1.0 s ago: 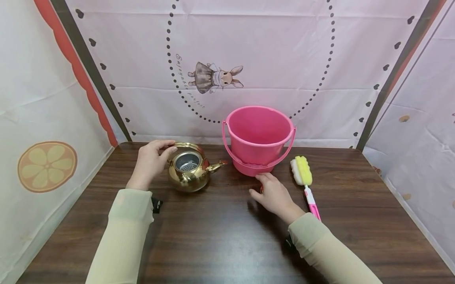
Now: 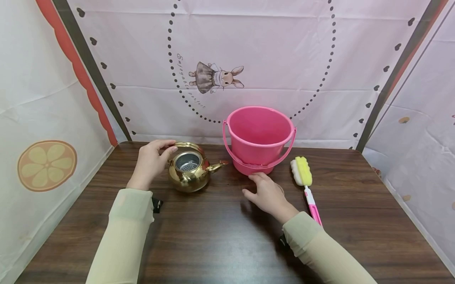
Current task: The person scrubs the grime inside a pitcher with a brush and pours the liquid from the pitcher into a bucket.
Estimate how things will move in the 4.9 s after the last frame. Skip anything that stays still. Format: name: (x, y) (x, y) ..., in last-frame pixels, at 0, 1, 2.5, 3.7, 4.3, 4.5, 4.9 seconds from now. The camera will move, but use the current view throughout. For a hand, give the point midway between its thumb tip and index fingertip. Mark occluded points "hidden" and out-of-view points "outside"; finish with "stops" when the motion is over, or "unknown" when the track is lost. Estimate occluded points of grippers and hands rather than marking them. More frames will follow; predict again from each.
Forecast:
right hand: (236, 183) (229, 183) (216, 182) (204, 183) (197, 182) (194, 181) (189, 179)

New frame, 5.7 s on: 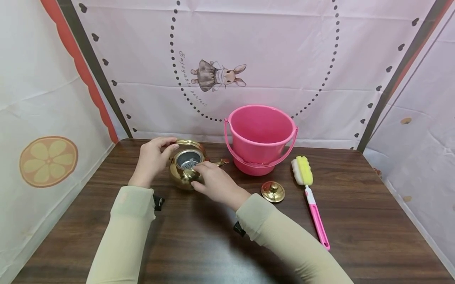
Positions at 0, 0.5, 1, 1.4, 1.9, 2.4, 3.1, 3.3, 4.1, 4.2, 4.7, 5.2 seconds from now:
right hand: (184, 174) (182, 174) (180, 173) (180, 173) (179, 173) (176, 172) (172, 171) (170, 171) (171, 172) (172, 172) (174, 174) (177, 169)

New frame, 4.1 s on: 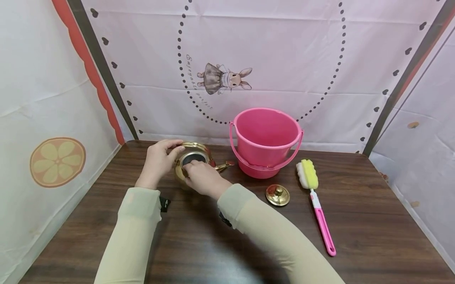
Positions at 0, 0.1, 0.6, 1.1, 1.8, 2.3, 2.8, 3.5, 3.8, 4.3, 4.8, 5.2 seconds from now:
right hand: (177, 174) (177, 174) (179, 175) (182, 170) (182, 167) (181, 161) (182, 162) (180, 162) (180, 163) (183, 169) (185, 173) (190, 175)

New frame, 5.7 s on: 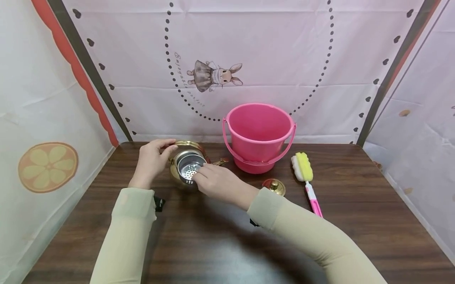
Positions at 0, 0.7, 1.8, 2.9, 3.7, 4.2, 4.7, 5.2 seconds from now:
round metal tea strainer: (191, 168) (201, 171) (221, 174) (229, 175) (237, 177) (243, 177) stops
right hand: (188, 178) (197, 182) (216, 185) (224, 186) (232, 188) (238, 188) stops

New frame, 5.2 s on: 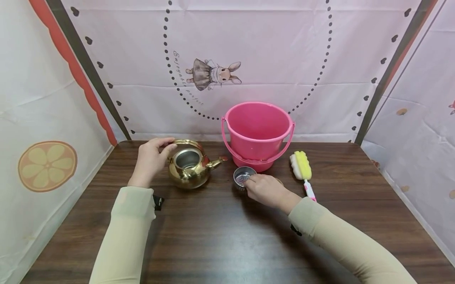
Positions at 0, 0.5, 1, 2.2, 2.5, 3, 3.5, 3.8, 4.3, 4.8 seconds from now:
right hand: (238, 187) (238, 189) (238, 190) (238, 192) (234, 192) (239, 188) (247, 187) (251, 186) (261, 186) (277, 184)

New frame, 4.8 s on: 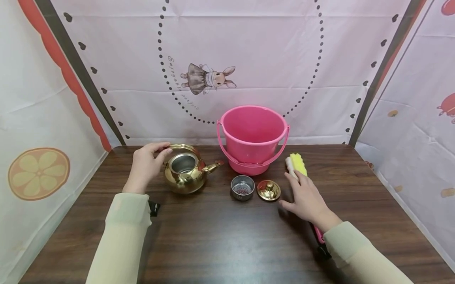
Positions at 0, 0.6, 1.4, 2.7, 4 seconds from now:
sponge brush with pink handle: (306, 193) (306, 193) (306, 191) (312, 177) (316, 169)
right hand: (273, 186) (290, 190) (301, 205) (305, 186) (308, 178)

